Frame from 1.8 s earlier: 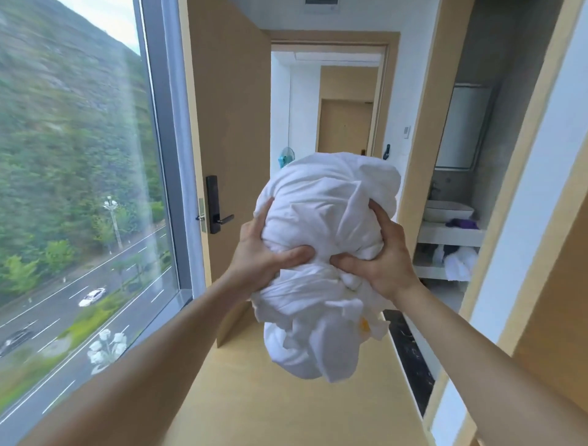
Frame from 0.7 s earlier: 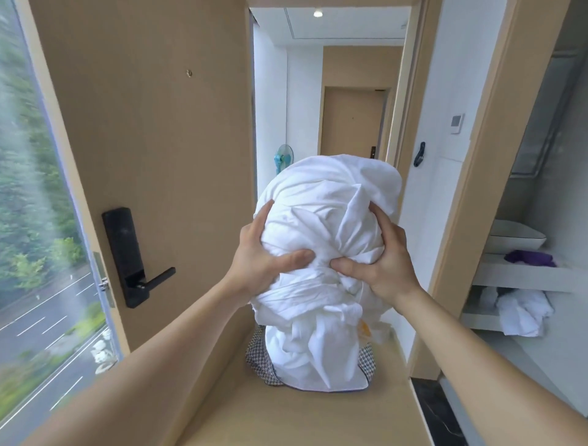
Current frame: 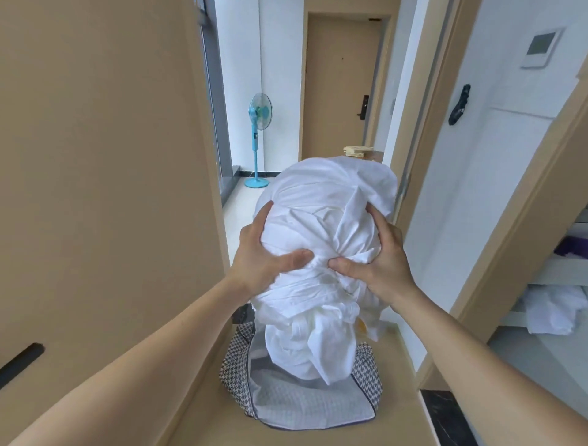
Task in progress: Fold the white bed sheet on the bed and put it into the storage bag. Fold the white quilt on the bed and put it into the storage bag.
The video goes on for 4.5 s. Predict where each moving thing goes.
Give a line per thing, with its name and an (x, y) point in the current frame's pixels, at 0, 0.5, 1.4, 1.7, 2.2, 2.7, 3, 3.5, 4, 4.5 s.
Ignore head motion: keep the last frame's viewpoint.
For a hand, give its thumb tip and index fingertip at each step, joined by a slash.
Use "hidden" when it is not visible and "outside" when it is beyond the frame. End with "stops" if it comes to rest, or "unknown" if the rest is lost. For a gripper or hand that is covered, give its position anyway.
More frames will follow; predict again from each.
white bed sheet: (323, 262) (302, 239) (300, 349) (300, 354) (299, 356) (289, 346) (289, 346) (289, 346) hidden hidden
left hand: (312, 256)/(272, 200) (297, 241)/(274, 222) (297, 336)/(281, 334) (295, 343)/(281, 340) (291, 346)/(280, 340) (266, 305)/(257, 299) (250, 279)/(235, 274) (107, 357)/(45, 355) unknown
right hand: (330, 265)/(366, 201) (306, 242)/(322, 216) (302, 342)/(311, 330) (303, 347)/(311, 333) (303, 347)/(314, 335) (294, 305)/(298, 292) (266, 270)/(262, 254) (150, 303)/(123, 271) unknown

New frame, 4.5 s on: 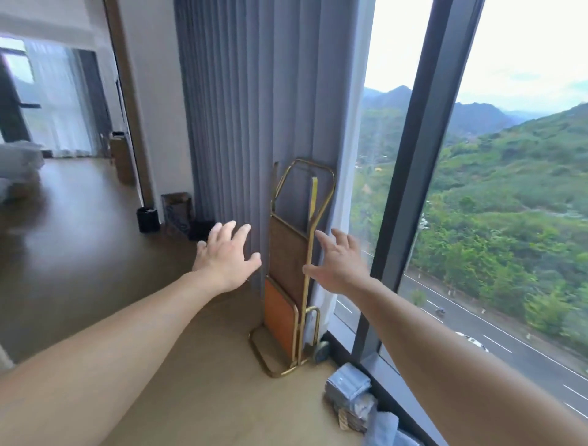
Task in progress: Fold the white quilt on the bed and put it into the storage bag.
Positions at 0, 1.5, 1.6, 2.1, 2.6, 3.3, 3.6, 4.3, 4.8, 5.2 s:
left hand: (257, 251)/(245, 223) (104, 165)/(92, 156) (97, 164)/(85, 156) (74, 151)/(66, 146) (59, 145)/(50, 140) (25, 134)/(16, 129) (31, 133)/(23, 129) (26, 130)/(19, 126) (25, 126)/(19, 123) (29, 123)/(23, 121)
right hand: (306, 264)/(318, 229) (128, 169)/(130, 156) (120, 168)/(123, 156) (91, 155)/(94, 146) (73, 147)/(75, 139) (39, 137)/(42, 131) (42, 136)/(45, 130) (39, 132)/(40, 128) (38, 130)/(40, 125) (42, 126)/(43, 122)

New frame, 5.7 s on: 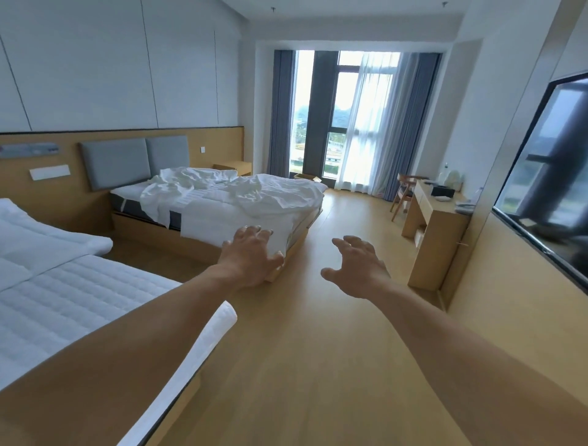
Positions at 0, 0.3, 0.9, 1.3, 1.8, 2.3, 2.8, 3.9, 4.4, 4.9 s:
white bed sheet: (274, 192) (274, 192) (274, 192) (274, 192) (274, 192) (274, 192) (274, 192) (269, 196) (256, 174) (258, 187)
left hand: (281, 251)/(270, 227) (285, 217)/(276, 202) (285, 187)/(276, 179) (267, 172)/(261, 167) (262, 165)/(257, 162) (251, 166)/(246, 164) (253, 173)/(251, 172) (251, 204)/(242, 202) (251, 176)/(248, 177) (248, 185)/(244, 186)
right hand: (323, 267)/(336, 235) (314, 231)/(324, 208) (306, 193)/(310, 180) (283, 180)/(288, 170) (273, 172)/(277, 165) (263, 172)/(267, 167) (262, 178)/(268, 176) (276, 209)/(276, 211) (249, 183)/(247, 183) (262, 193)/(269, 194)

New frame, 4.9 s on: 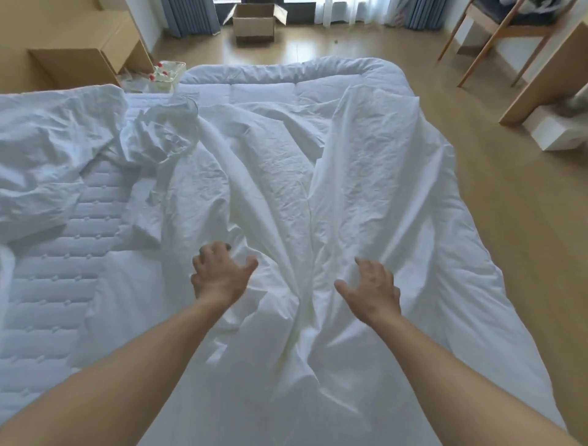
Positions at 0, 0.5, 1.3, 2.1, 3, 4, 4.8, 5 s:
white bed sheet: (294, 239) (294, 230) (289, 187) (272, 308) (289, 262) (290, 252) (290, 252) (287, 248)
left hand: (252, 254)/(228, 250) (241, 217)/(190, 226) (275, 171)/(276, 176) outside (264, 329)/(249, 321) (258, 333)/(240, 295) (262, 254)/(219, 229) (247, 244)/(194, 226)
right hand: (338, 278)/(359, 257) (326, 223)/(379, 202) (308, 194)/(307, 196) outside (297, 317)/(316, 303) (285, 352)/(322, 309) (296, 261)/(343, 226) (302, 254)/(351, 217)

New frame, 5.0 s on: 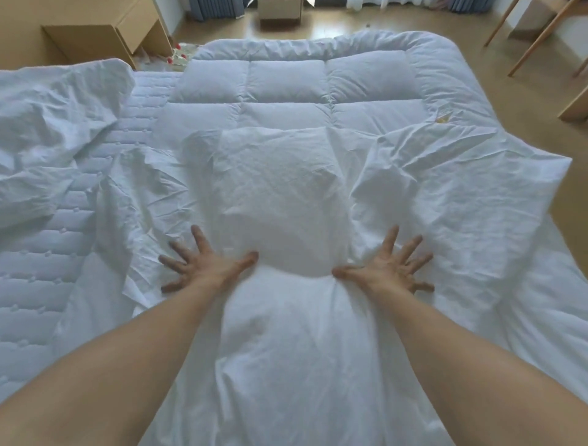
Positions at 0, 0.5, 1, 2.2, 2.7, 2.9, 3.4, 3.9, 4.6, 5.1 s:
white bed sheet: (308, 257) (303, 257) (304, 266) (337, 376) (340, 314) (335, 288) (341, 337) (353, 312) (340, 290) (324, 313)
left hand: (258, 254)/(193, 227) (233, 271)/(222, 275) (233, 189)/(241, 194) outside/(222, 414) (325, 344)/(281, 289) (308, 322)/(279, 282) (302, 389)/(277, 316) (325, 302)/(302, 274) (321, 278)/(279, 238) (299, 204)/(290, 231)
right hand: (330, 272)/(397, 225) (364, 268)/(365, 266) (329, 210)/(327, 214) outside/(389, 445) (339, 362)/(373, 312) (334, 350)/(377, 297) (329, 414)/(398, 355) (361, 314)/(382, 284) (371, 276)/(412, 253) (351, 248)/(358, 246)

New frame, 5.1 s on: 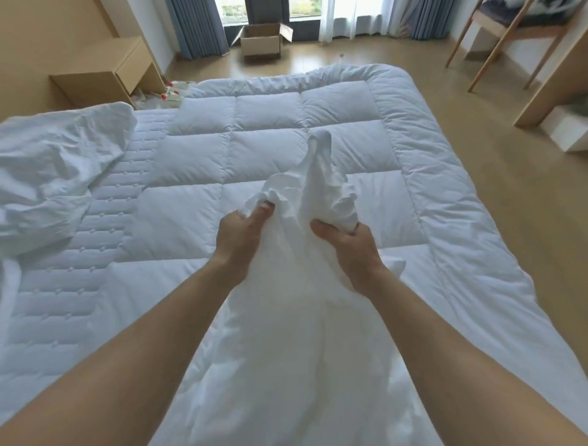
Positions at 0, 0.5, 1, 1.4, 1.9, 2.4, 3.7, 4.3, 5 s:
white bed sheet: (303, 290) (281, 415) (298, 372) (299, 359) (307, 312) (306, 310) (295, 396) (306, 401) (309, 403)
left hand: (272, 201)/(269, 222) (208, 367)/(185, 352) (276, 358)/(258, 329) (284, 348)/(258, 320) (301, 295)/(282, 263) (286, 263)/(241, 259) (242, 363)/(265, 355) (289, 388)/(285, 355) (299, 341)/(257, 318)
right hand: (308, 228)/(314, 227) (335, 378)/(368, 373) (302, 364)/(337, 318) (299, 347)/(352, 310) (310, 295)/(346, 265) (313, 310)/(352, 282) outside/(305, 406) (291, 338)/(307, 317) (326, 359)/(382, 351)

